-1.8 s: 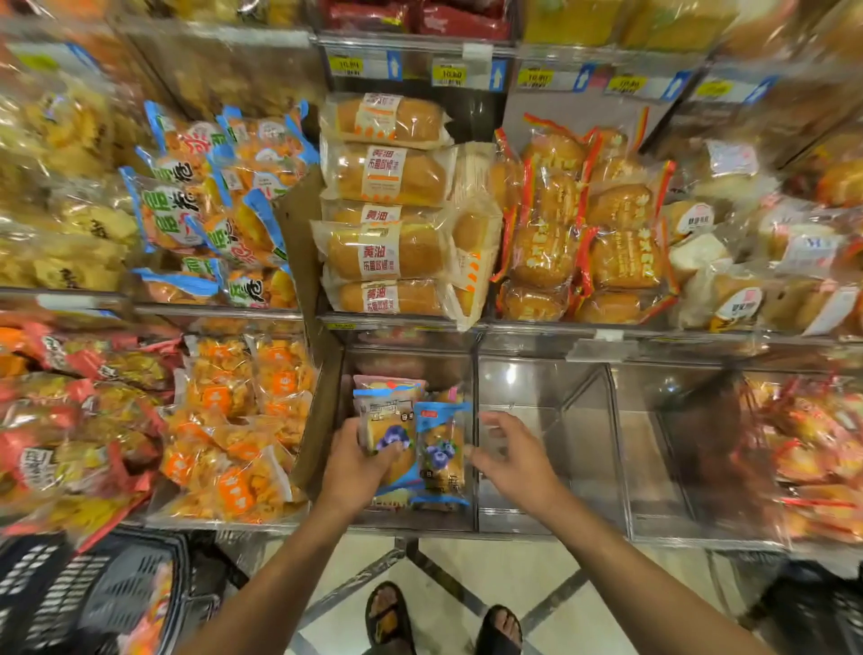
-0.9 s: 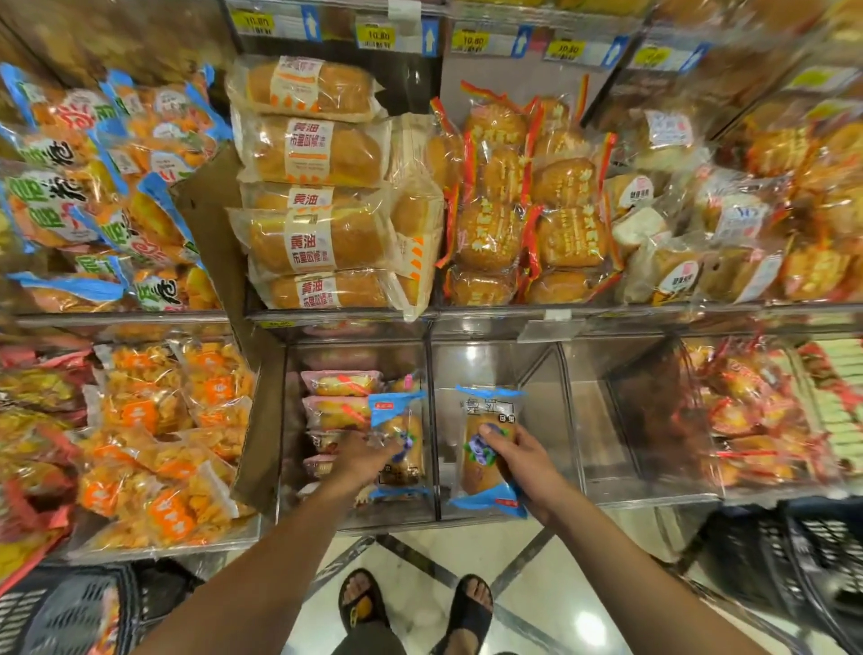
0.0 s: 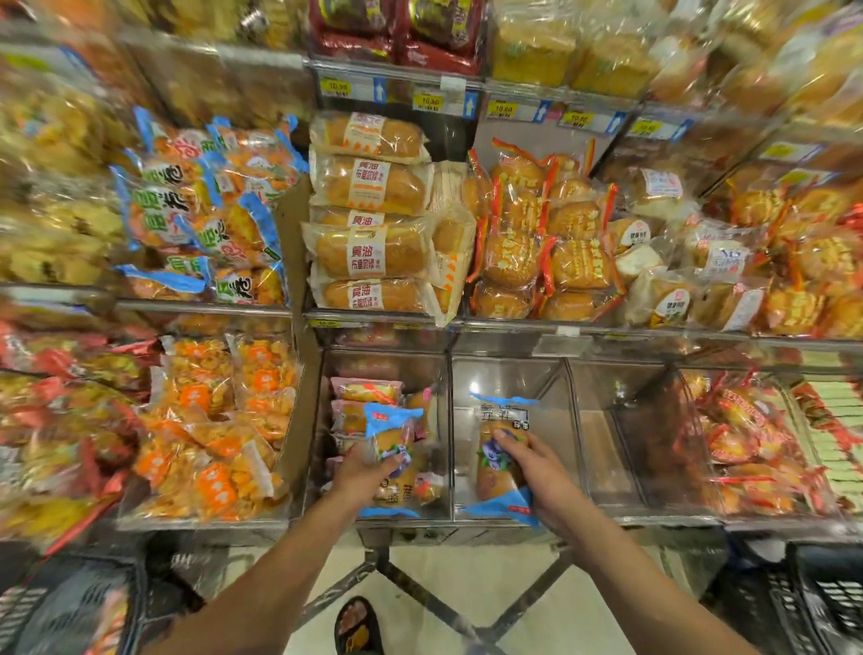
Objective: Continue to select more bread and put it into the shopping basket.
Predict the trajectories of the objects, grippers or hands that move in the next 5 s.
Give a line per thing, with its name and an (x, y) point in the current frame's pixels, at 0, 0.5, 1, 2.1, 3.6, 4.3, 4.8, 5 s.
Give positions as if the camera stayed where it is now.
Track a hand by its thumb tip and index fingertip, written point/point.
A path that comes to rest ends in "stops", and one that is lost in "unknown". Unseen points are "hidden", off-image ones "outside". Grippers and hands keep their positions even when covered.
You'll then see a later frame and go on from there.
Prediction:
blue-wrapped blueberry bread pack: (502, 456) (453, 509) outside outside outside stops
blue-wrapped blueberry bread pack: (391, 456) (334, 551) outside outside outside outside outside outside
left hand: (403, 460)/(401, 454) (345, 529)/(341, 523) outside outside outside outside outside unknown
right hand: (492, 440)/(494, 438) (434, 474)/(430, 484) outside/(108, 630) outside outside outside outside unknown

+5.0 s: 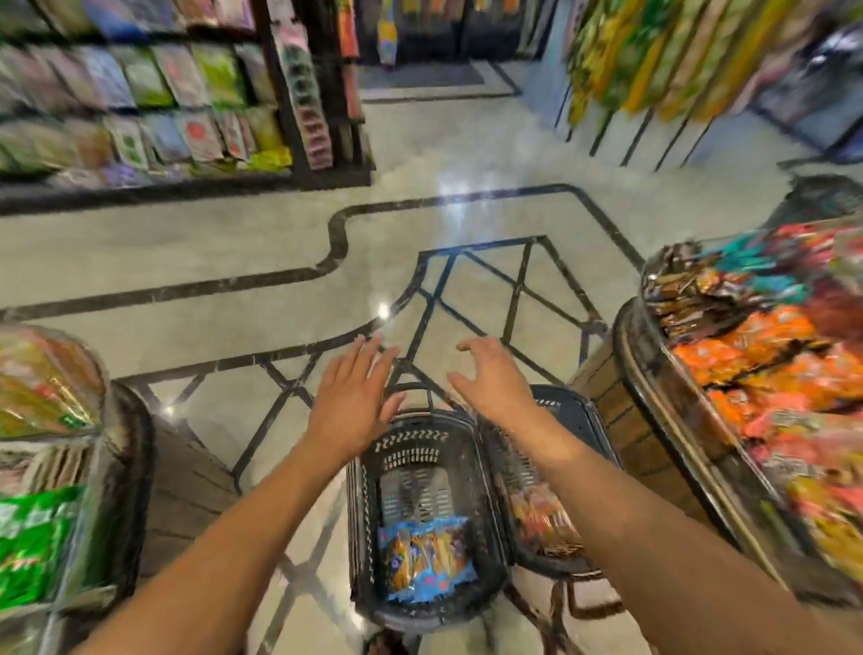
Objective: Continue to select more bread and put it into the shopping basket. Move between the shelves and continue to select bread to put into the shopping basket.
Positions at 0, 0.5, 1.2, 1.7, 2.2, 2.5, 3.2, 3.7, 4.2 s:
left hand: (402, 392)/(390, 350) (766, 361)/(779, 272) outside outside outside outside outside outside outside
right hand: (451, 377)/(460, 351) outside unknown

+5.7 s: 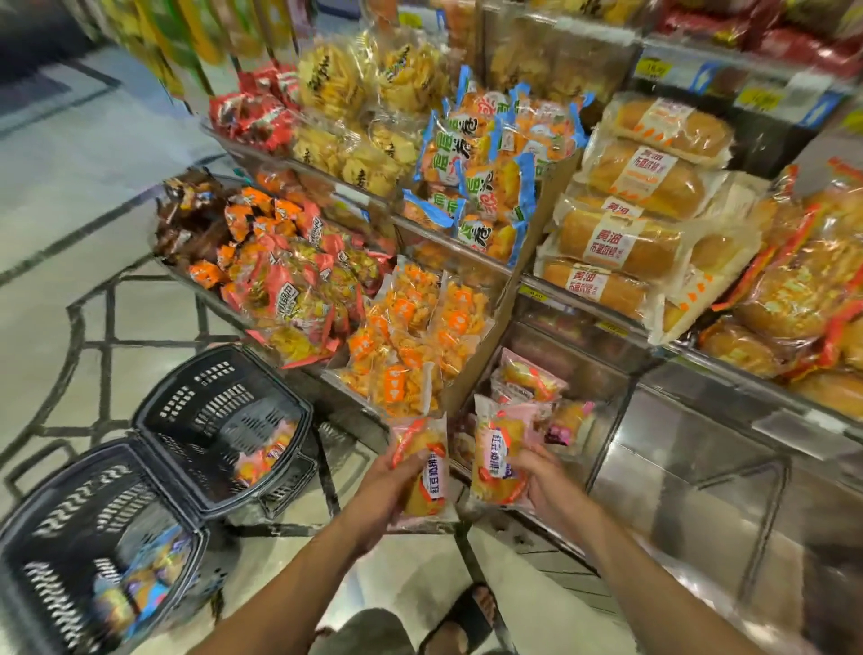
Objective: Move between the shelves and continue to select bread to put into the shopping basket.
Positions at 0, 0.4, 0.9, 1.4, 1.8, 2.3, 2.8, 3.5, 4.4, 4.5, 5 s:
pink-wrapped red bean bread pack: (422, 469) (228, 522) (72, 527) (87, 470) (139, 473) (157, 486) (177, 451) (253, 453) hidden hidden hidden
pink-wrapped red bean bread pack: (500, 454) (326, 481) (146, 468) (174, 413) (210, 443) (239, 448) hidden hidden hidden hidden hidden
left hand: (425, 456)/(427, 450) (248, 502)/(265, 494) (93, 506)/(117, 501) (97, 460)/(112, 466) (143, 466)/(150, 466) (158, 479)/(165, 481) (186, 450)/(191, 447) (195, 485)/(185, 472) (79, 408)/(82, 386) (50, 382)/(57, 357) (93, 295)/(112, 249)
right hand: (497, 461)/(492, 434) (339, 466)/(339, 452) (157, 461)/(176, 452) (194, 423)/(199, 420) (231, 451)/(232, 448) (238, 470)/(251, 467) (184, 475)/(195, 456) (249, 473)/(274, 455) (110, 375)/(130, 343) (88, 353)/(107, 315) (140, 271)/(205, 231)

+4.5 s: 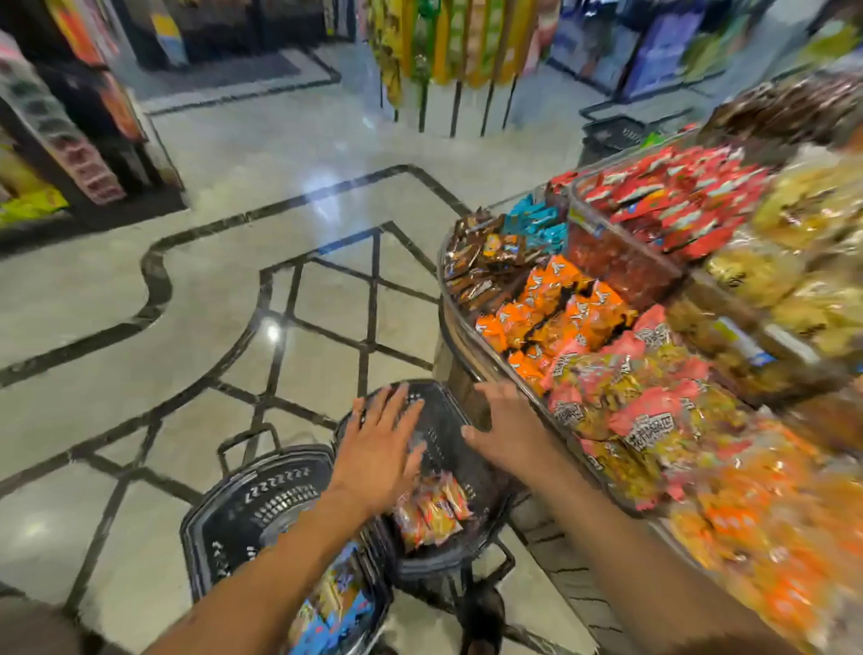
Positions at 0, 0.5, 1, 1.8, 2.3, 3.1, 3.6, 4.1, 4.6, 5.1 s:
left hand: (420, 446)/(412, 409) (651, 449)/(647, 383) outside outside outside outside outside outside outside outside
right hand: (463, 428)/(476, 385) (771, 465)/(812, 419) outside outside outside outside outside outside outside outside

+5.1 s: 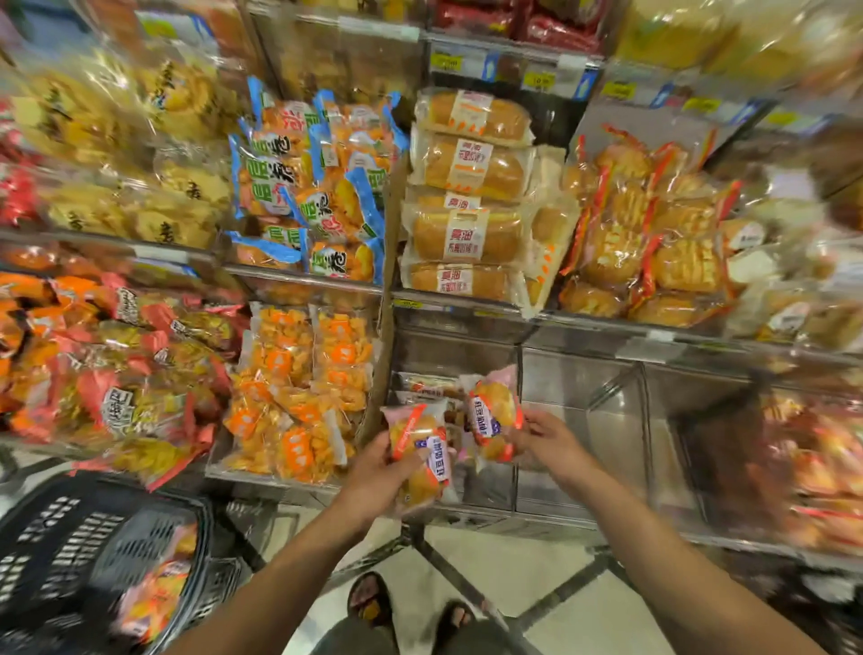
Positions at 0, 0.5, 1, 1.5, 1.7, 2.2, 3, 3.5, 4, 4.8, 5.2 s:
pink-wrapped red bean bread pack: (421, 452) (384, 558) outside outside outside outside outside (125, 557) (173, 548) (151, 565) (151, 565)
pink-wrapped red bean bread pack: (492, 416) (478, 560) outside outside outside (54, 632) hidden hidden hidden hidden hidden
left hand: (428, 451)/(420, 436) (388, 559)/(380, 531) outside outside outside outside (21, 648)/(27, 649) (69, 635)/(50, 629) (80, 654)/(66, 643) outside outside
right hand: (501, 435)/(504, 425) (486, 559)/(464, 539) (280, 610)/(269, 597) (25, 646)/(28, 635) outside/(14, 617) (103, 624)/(103, 615) outside/(43, 640) (126, 582)/(141, 548) (180, 566)/(191, 536) outside outside

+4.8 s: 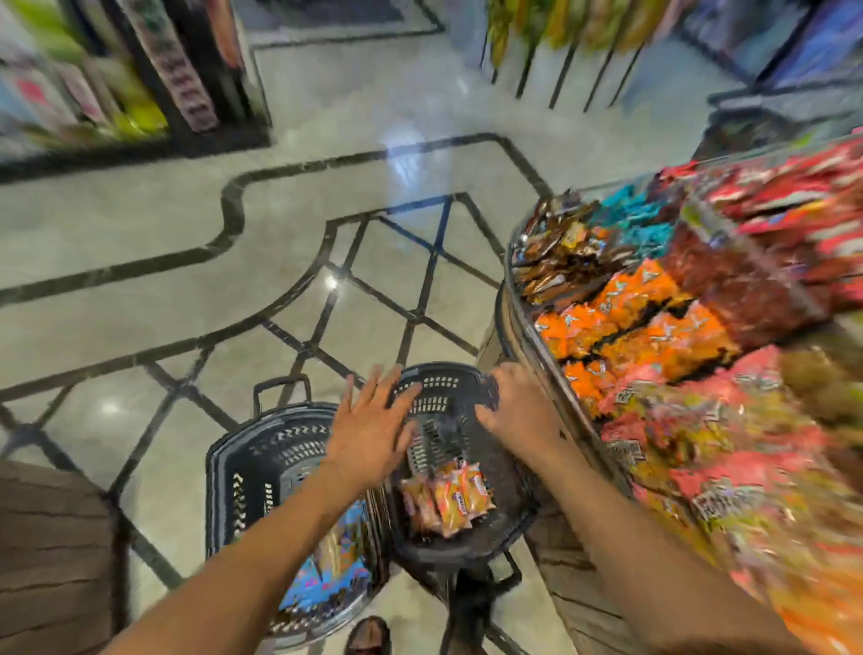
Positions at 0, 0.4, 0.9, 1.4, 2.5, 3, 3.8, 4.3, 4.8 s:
left hand: (411, 423)/(413, 386) (552, 363)/(571, 297) outside outside outside outside outside outside outside
right hand: (477, 406)/(488, 375) (682, 382)/(720, 311) unknown

